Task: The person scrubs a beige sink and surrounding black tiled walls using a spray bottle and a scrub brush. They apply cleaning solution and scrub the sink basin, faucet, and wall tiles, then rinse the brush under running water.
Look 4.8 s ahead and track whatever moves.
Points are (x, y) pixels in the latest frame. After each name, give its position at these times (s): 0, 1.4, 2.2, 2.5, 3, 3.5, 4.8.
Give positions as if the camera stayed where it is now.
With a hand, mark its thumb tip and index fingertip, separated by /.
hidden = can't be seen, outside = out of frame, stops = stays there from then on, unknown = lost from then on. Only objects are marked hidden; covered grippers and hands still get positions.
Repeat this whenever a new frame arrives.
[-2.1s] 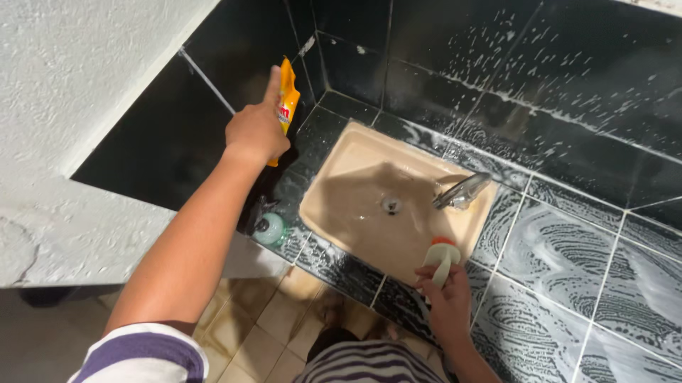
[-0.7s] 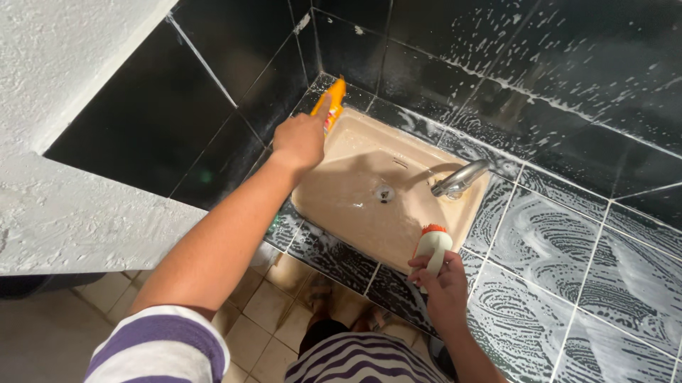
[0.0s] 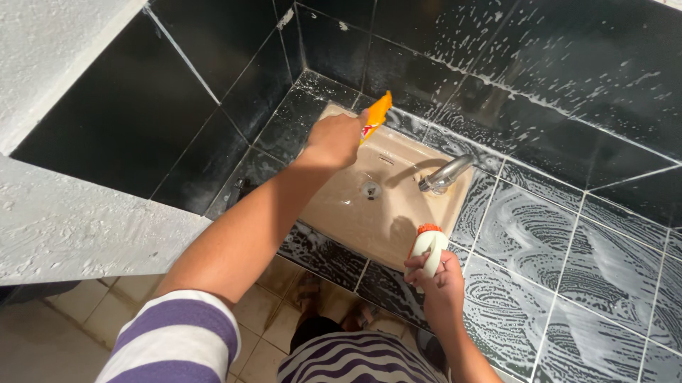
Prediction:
yellow cleanser pouch: (370, 121) (220, 115) (363, 211) (371, 177) (463, 144) (473, 167) (469, 156)
white scrub brush with orange bristles: (429, 248) (323, 171) (439, 276) (436, 272) (445, 286) (450, 284) (307, 232)
green spray bottle with black trigger: (245, 191) (245, 191) (245, 191) (245, 191) (245, 191) (245, 191) (202, 218)
left hand: (347, 142)/(368, 105) (228, 167)/(204, 96) (378, 244)/(369, 217) (377, 208)/(373, 174) (456, 171)/(459, 152) (454, 178)/(455, 139) (219, 208)/(219, 187)
right hand: (420, 271)/(424, 257) (329, 186)/(328, 167) (443, 292)/(444, 273) (439, 290)/(440, 270) (446, 303)/(448, 289) (454, 302)/(455, 284) (313, 227)/(313, 224)

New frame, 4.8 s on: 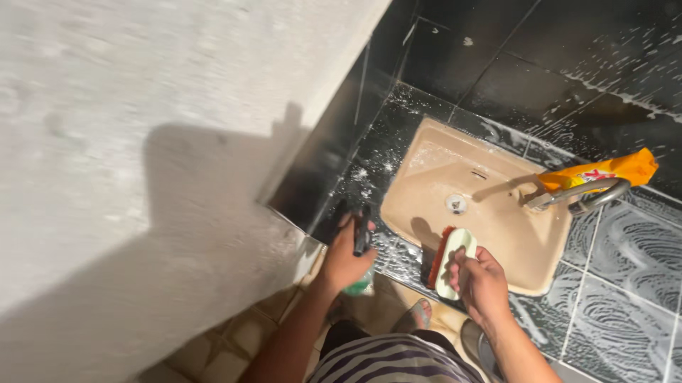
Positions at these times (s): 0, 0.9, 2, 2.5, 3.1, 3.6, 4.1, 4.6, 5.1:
white scrub brush with orange bristles: (453, 262) (405, 237) (441, 215) (468, 218) (470, 218) (455, 211) (481, 191) outside (660, 10)
green spray bottle with black trigger: (360, 255) (330, 291) (374, 264) (399, 254) (404, 244) (402, 243) (422, 240) (436, 231) (412, 218)
left hand: (372, 244)/(368, 221) (341, 283)/(337, 274) (384, 259)/(381, 245) (411, 251)/(410, 239) (411, 238)/(414, 224) (411, 240)/(418, 226) (427, 240)/(440, 221) (440, 235)/(457, 213) (419, 222)/(431, 210)
right hand: (459, 256)/(458, 253) (408, 231)/(406, 231) (446, 207)/(445, 207) (474, 213)/(472, 211) (475, 212)/(473, 213) (460, 205)/(459, 206) (482, 193)/(482, 191) (604, 14)/(631, 4) (629, 4)/(632, 15)

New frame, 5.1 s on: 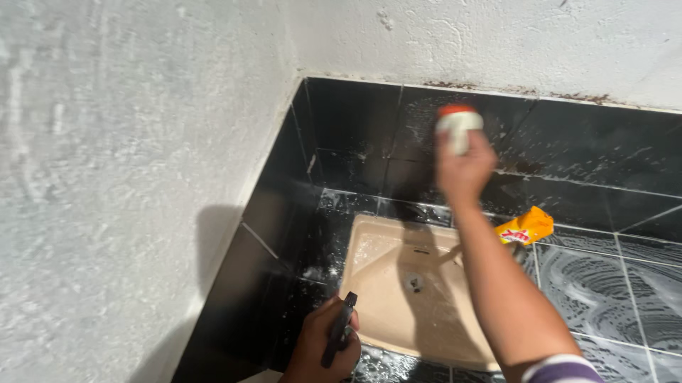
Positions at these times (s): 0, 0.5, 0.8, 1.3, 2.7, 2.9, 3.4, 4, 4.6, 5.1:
white scrub brush with orange bristles: (458, 126) (487, 113) (438, 134) (404, 146) (400, 181) (411, 172) (418, 180) (434, 182) (441, 189) (382, 192)
green spray bottle with black trigger: (341, 335) (350, 337) (351, 319) (345, 318) (352, 283) (349, 285) (355, 286) (362, 277) (350, 271) (354, 270)
left hand: (350, 336)/(355, 321) (352, 342)/(366, 315) (362, 324)/(375, 300) (352, 323)/(365, 300) (359, 285)/(369, 264) (361, 285)/(366, 263) (369, 285)/(375, 264) (372, 276)/(378, 256) (361, 271)/(367, 251) (364, 271)/(371, 249)
right hand: (438, 126)/(445, 130) (468, 118)/(473, 123) (426, 140)/(436, 148) (388, 157)/(390, 168) (388, 181)/(387, 188) (396, 178)/(394, 188) (409, 184)/(400, 186) (434, 180)/(426, 193) (455, 191)/(437, 195) (398, 194)/(390, 189)

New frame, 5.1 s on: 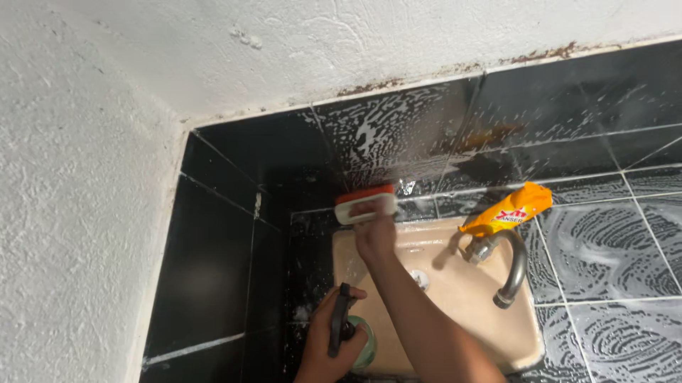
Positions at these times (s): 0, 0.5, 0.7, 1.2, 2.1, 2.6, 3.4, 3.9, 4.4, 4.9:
white scrub brush with orange bristles: (365, 204) (385, 206) (410, 203) (424, 205) (398, 225) (382, 240) (443, 226) (422, 226) (421, 226) (400, 232)
green spray bottle with black trigger: (347, 329) (346, 337) (339, 342) (338, 356) (344, 369) (350, 359) (340, 370) (334, 377) (347, 377) (346, 374)
left hand: (360, 326)/(362, 295) (359, 333)/(360, 303) (350, 337)/(350, 307) (349, 352)/(348, 322) (354, 366)/(352, 334) (359, 355)/(359, 323) (353, 365)/(352, 334) (346, 373)/(346, 342) (358, 375)/(358, 342) (358, 372)/(359, 340)
right hand: (384, 201)/(374, 197) (395, 201)/(393, 197) (415, 193)/(411, 195) (426, 189)/(425, 192) (368, 236)/(387, 230) (353, 249)/(374, 254) (397, 235)/(421, 230) (383, 236)/(405, 229) (366, 237)/(389, 234) (361, 244)/(387, 248)

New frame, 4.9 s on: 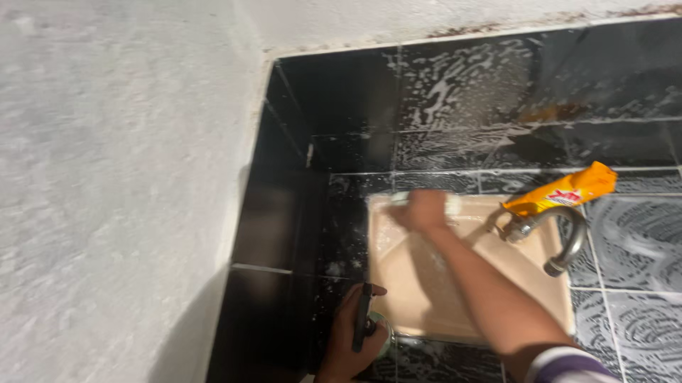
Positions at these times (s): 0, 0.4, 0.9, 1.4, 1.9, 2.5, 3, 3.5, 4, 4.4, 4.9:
white scrub brush with orange bristles: (426, 203) (395, 203) (382, 199) (394, 201) (420, 206) (425, 215) (441, 219) (398, 216) (386, 255) (415, 252) (386, 239)
green spray bottle with black trigger: (368, 324) (370, 326) (360, 329) (363, 347) (377, 348) (374, 355) (372, 355) (372, 354) (367, 359) (367, 349) (373, 349)
left hand: (380, 324)/(383, 295) (381, 324)/(385, 297) (372, 328)/(373, 300) (371, 341)/(373, 315) (387, 346)/(391, 318) (384, 349)/(387, 321) (383, 351)/(385, 324) (382, 352)/(385, 322) (379, 355)/(379, 325) (377, 332)/(372, 323) (385, 338)/(380, 339)
right hand: (386, 211)/(410, 217) (369, 216)/(385, 216) (355, 214)/(375, 218) (366, 212)/(386, 214) (392, 213)/(410, 217) (405, 226)/(418, 226) (409, 225)/(423, 222) (381, 221)/(387, 209) (380, 237)/(384, 242) (418, 229)/(417, 241) (375, 223)/(381, 231)

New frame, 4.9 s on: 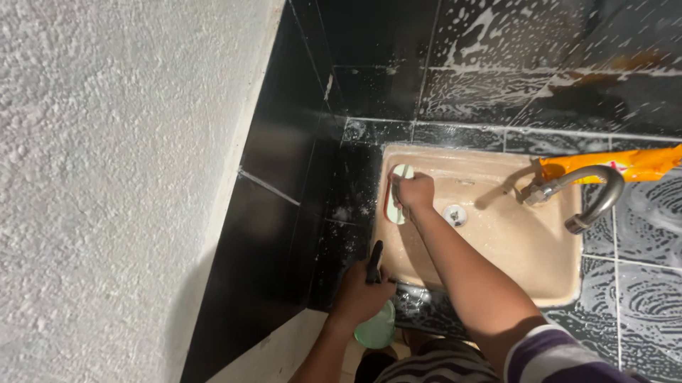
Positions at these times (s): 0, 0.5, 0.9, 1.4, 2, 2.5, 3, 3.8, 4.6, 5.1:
white scrub brush with orange bristles: (399, 194) (391, 214) (440, 176) (427, 173) (414, 183) (442, 173) (417, 177) (398, 199) (463, 174) (450, 182)
green spray bottle with black trigger: (375, 295) (375, 300) (373, 299) (376, 296) (385, 297) (374, 293) (381, 300) (387, 296) (385, 299) (399, 300)
left hand: (388, 286)/(383, 286) (389, 286)/(386, 288) (385, 284)/(384, 285) (389, 281)/(385, 283) (396, 293)/(394, 288) (385, 292)/(382, 287) (395, 294)/(391, 277) (399, 292)/(397, 279) (397, 294)/(396, 278) (412, 300)/(412, 285)
right hand: (390, 176)/(395, 185) (388, 189)/(393, 198) (415, 181)/(417, 172) (403, 181)/(403, 170) (399, 189)/(401, 175) (410, 181)/(411, 170) (399, 178)/(397, 166) (400, 177)/(399, 186) (448, 182)/(446, 176) (436, 192)/(438, 193)

